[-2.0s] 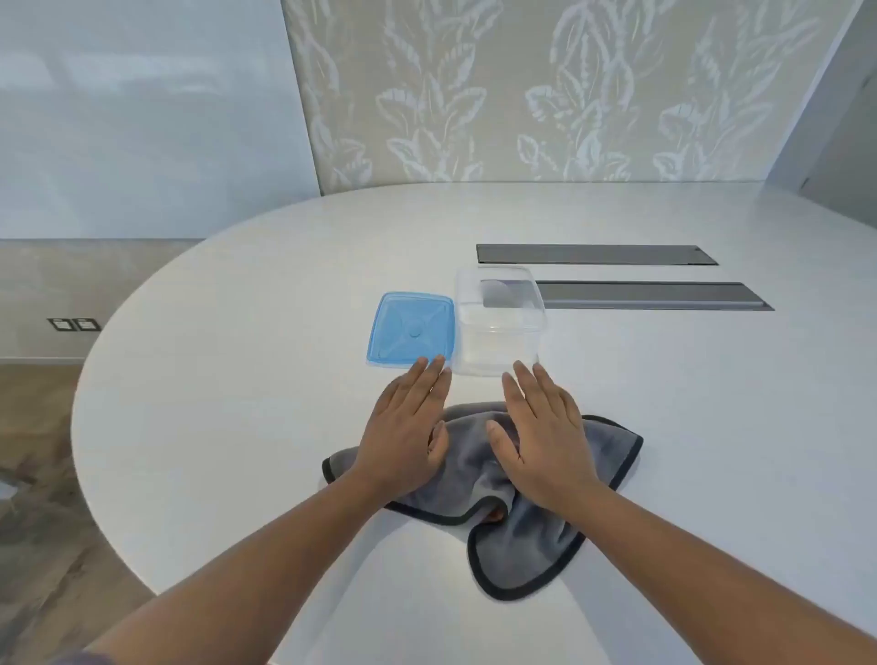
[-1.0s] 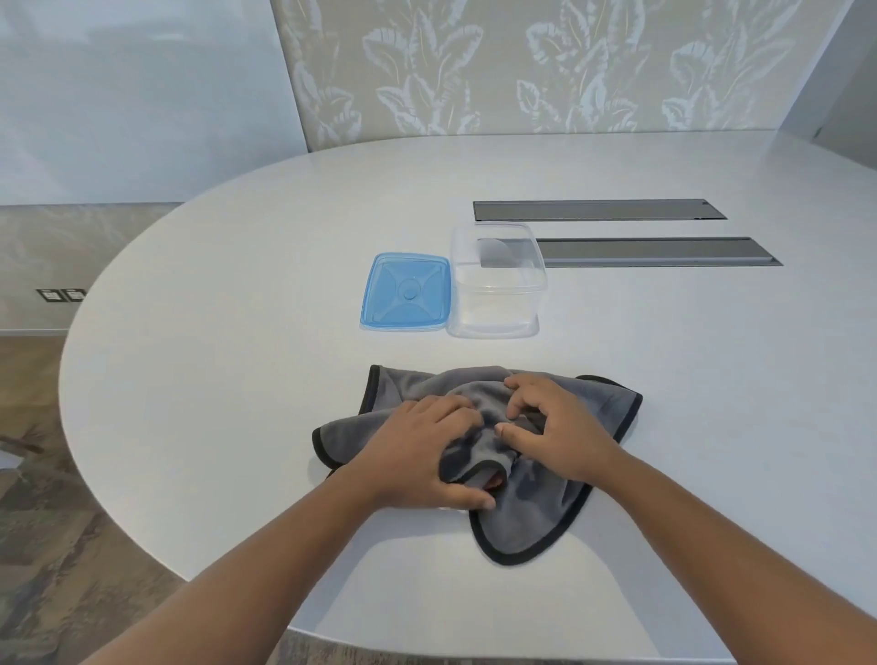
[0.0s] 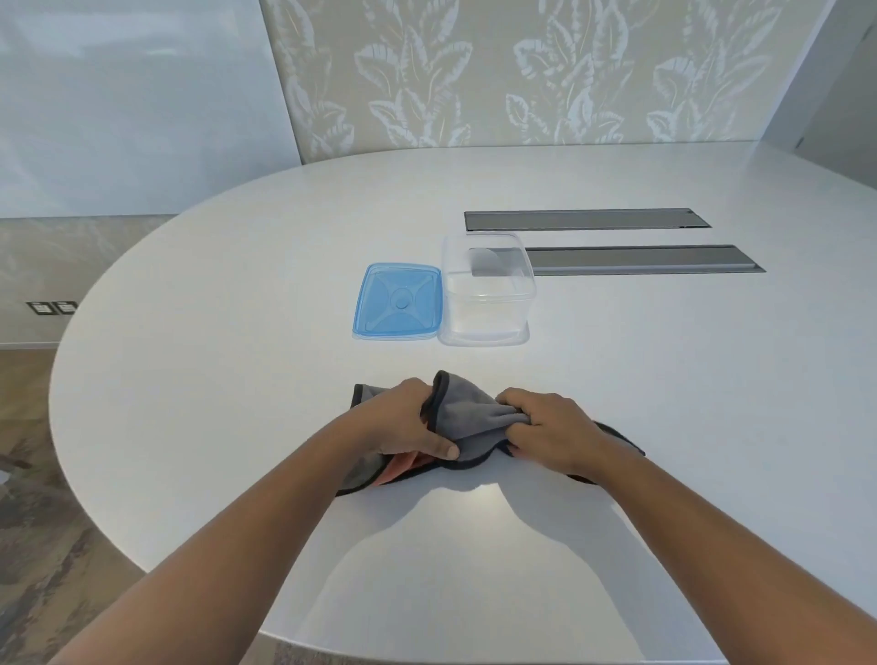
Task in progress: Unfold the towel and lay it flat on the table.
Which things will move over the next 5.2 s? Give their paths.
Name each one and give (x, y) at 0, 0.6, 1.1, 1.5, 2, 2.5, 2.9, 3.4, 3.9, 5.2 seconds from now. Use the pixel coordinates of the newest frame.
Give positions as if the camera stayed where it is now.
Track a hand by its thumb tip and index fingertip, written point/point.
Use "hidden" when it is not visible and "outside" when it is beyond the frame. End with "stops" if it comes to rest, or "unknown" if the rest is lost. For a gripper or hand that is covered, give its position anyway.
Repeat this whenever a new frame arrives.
orange and gray towel: (476, 428) (469, 451) (471, 443) (469, 429) (461, 432) (484, 446) (485, 457) (485, 462) (482, 457) (467, 460)
left hand: (461, 453)/(440, 416) (467, 398)/(445, 417) (431, 375)/(437, 363) (491, 460)/(479, 454) (498, 475)/(495, 435) (500, 526)/(493, 434) (494, 561)/(496, 438) (490, 576)/(482, 439) (501, 561)/(461, 431) (471, 468)/(424, 404)
right hand: (517, 434)/(509, 430) (525, 430)/(488, 388) (549, 391)/(543, 350) (568, 386)/(552, 365) (520, 400)/(516, 399) (591, 397)/(584, 362) (509, 418)/(497, 386) (506, 409)/(524, 372) (509, 400)/(532, 368) (498, 408)/(506, 370)

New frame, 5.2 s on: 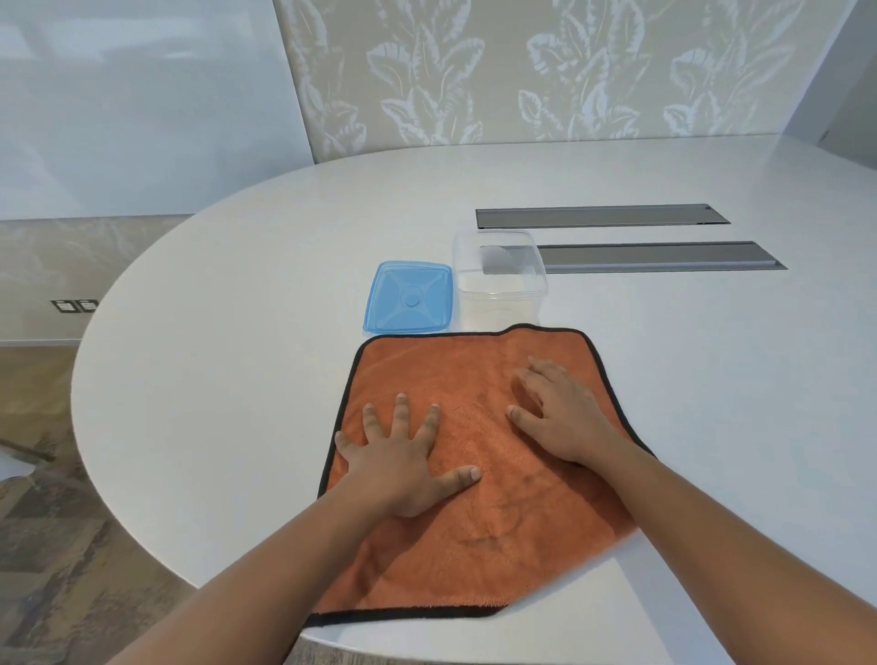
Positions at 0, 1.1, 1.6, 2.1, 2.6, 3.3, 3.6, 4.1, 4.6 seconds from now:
orange and gray towel: (477, 459) (471, 442) (464, 444) (457, 440) (474, 442) (477, 454) (481, 453) (488, 459) (486, 469)
left hand: (480, 467)/(434, 402) (578, 469)/(565, 479) (613, 515)/(584, 486) (542, 489)/(565, 463) (476, 515)/(470, 512) (518, 485)/(506, 412) (523, 485)/(501, 404) (516, 520)/(490, 405) (465, 421)/(427, 361)
right hand: (508, 407)/(516, 368) (588, 438)/(594, 381) (607, 436)/(584, 408) (622, 468)/(587, 438) (615, 442)/(623, 443) (577, 422)/(612, 455) (572, 491)/(574, 469) (564, 549)/(523, 413) (521, 491)/(529, 395)

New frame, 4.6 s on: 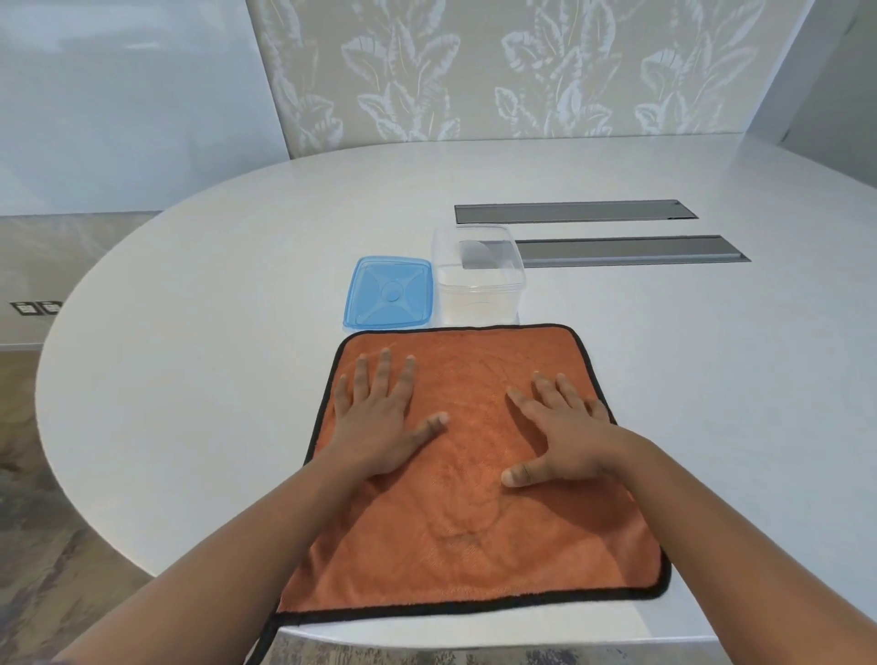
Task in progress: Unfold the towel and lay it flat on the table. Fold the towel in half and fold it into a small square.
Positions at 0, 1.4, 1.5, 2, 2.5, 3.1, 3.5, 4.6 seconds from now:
orange and gray towel: (469, 459) (469, 468) (470, 467) (460, 446) (453, 417) (452, 427) (455, 422) (454, 412)
left hand: (447, 413)/(409, 355) (348, 356)/(351, 353) (348, 354)/(352, 350) (346, 333)/(346, 331) (334, 323)/(327, 317) (345, 354)/(340, 355) (351, 349)/(346, 350) (342, 389)/(342, 386)
right hand: (503, 479)/(510, 386) (569, 349)/(559, 350) (571, 343)/(561, 347) (566, 333)/(560, 329) (574, 296)/(570, 303) (537, 348)/(539, 352) (563, 351)/(559, 347) (570, 377)/(562, 379)

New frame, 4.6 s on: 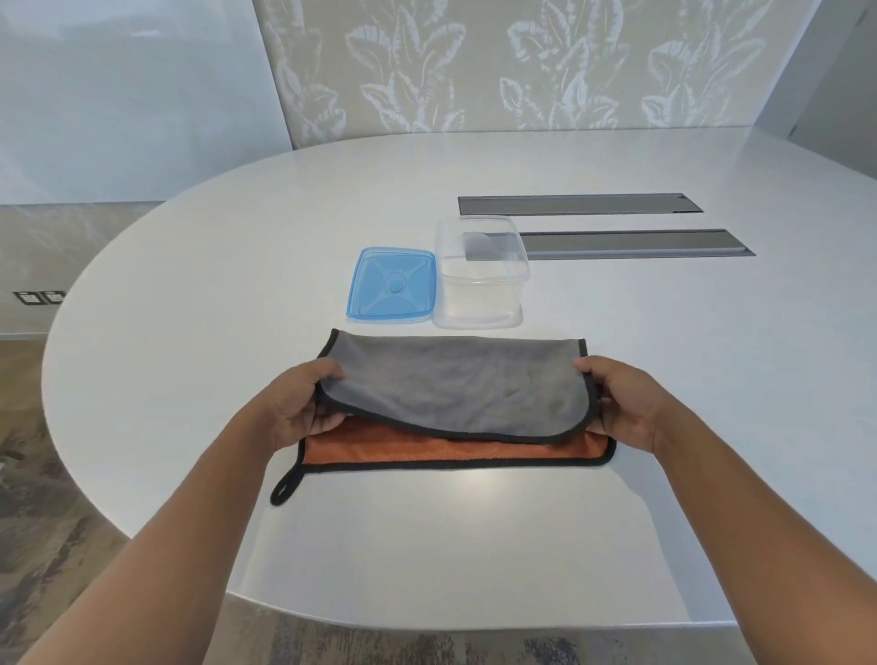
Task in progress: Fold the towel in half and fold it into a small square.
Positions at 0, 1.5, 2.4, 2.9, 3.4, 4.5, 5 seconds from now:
left hand: (345, 378)/(346, 375) (334, 408)/(325, 391) (339, 387)/(318, 395) (321, 371)/(336, 345) (347, 365)/(324, 351) (449, 394)/(447, 357) (455, 379)/(430, 341)
right hand: (572, 368)/(564, 370) (568, 393)/(581, 350) (486, 406)/(501, 361) (482, 404)/(491, 367) (474, 422)/(489, 364) (467, 394)/(480, 355) (497, 373)/(521, 338)

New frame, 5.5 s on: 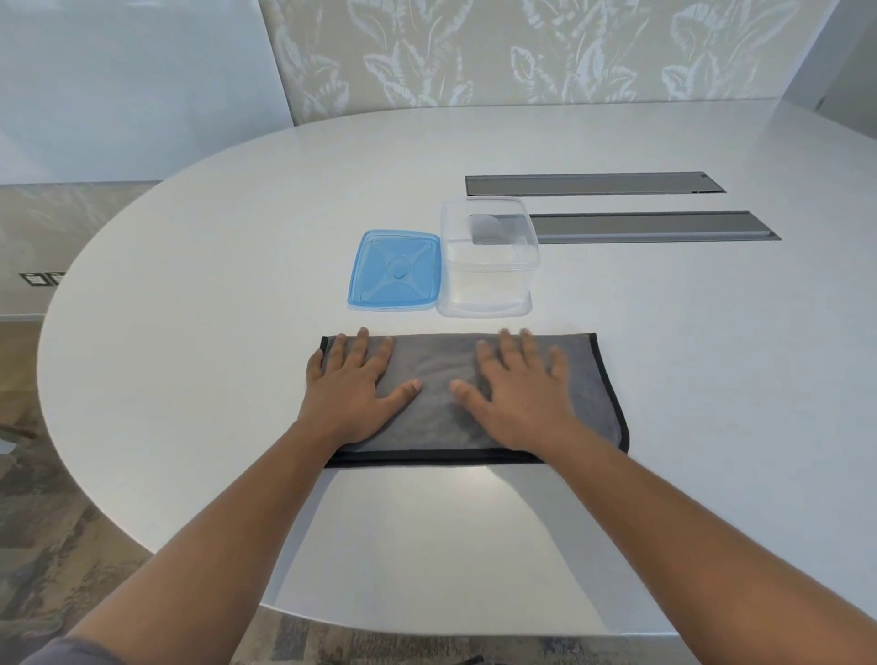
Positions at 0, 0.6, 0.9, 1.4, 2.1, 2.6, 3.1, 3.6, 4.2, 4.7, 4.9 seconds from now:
orange and gray towel: (460, 398) (460, 398) (460, 398) (462, 398) (425, 397) (476, 394) (500, 395) stops
left hand: (416, 379)/(387, 334) (362, 365)/(354, 350) (346, 370)/(323, 353) (352, 368)/(322, 372) (311, 326)/(293, 293) (460, 326)/(464, 279) (495, 381)/(482, 337) (512, 434)/(494, 344) (509, 392)/(487, 333) (454, 338)/(458, 337) (452, 328)/(449, 342)
right hand: (459, 381)/(483, 339) (501, 370)/(529, 337) (508, 362)/(540, 331) (434, 345)/(451, 315) (423, 365)/(409, 348) (477, 348)/(464, 336) (548, 370)/(532, 354) (540, 356)/(546, 305) (540, 358)/(557, 345) (535, 341)/(548, 352) (545, 345)/(556, 352)

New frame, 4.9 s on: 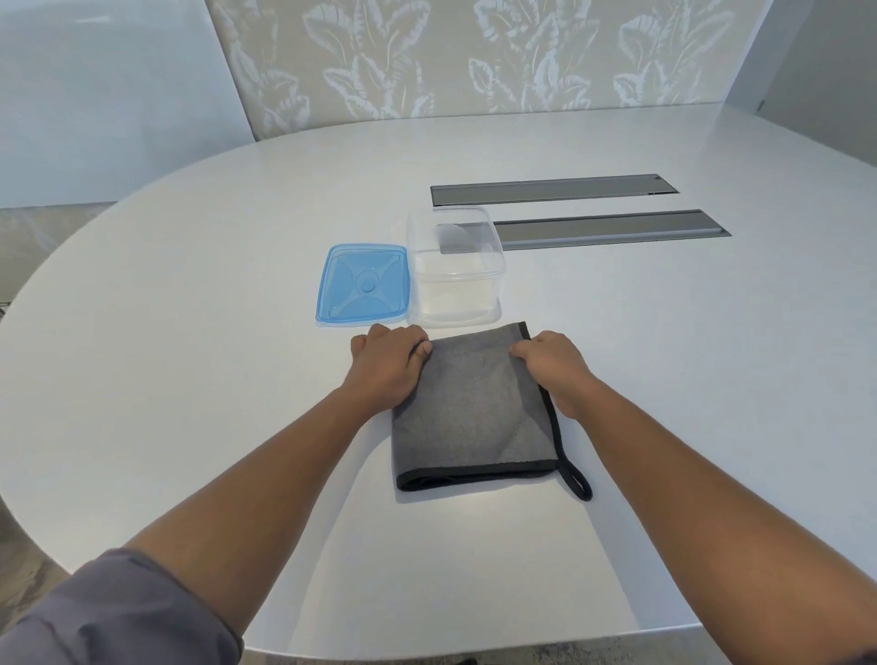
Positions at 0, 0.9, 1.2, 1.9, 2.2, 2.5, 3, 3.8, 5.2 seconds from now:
orange and gray towel: (474, 407) (469, 413) (469, 413) (468, 411) (468, 409) (418, 396) (433, 390) (450, 395) (446, 390)
left hand: (422, 339)/(420, 353) (474, 399)/(462, 356) (481, 438)/(462, 363) (422, 382)/(393, 347) (436, 401)/(421, 358) (386, 383)/(375, 334) (426, 367)/(426, 313) (466, 372)/(463, 337) (430, 335)/(403, 309)
right hand: (515, 351)/(525, 357) (492, 371)/(484, 329) (464, 388)/(478, 351) (456, 368)/(464, 332) (448, 373)/(454, 336) (414, 364)/(418, 327) (433, 336)/(411, 343) (466, 377)/(448, 369) (435, 405)/(472, 353)

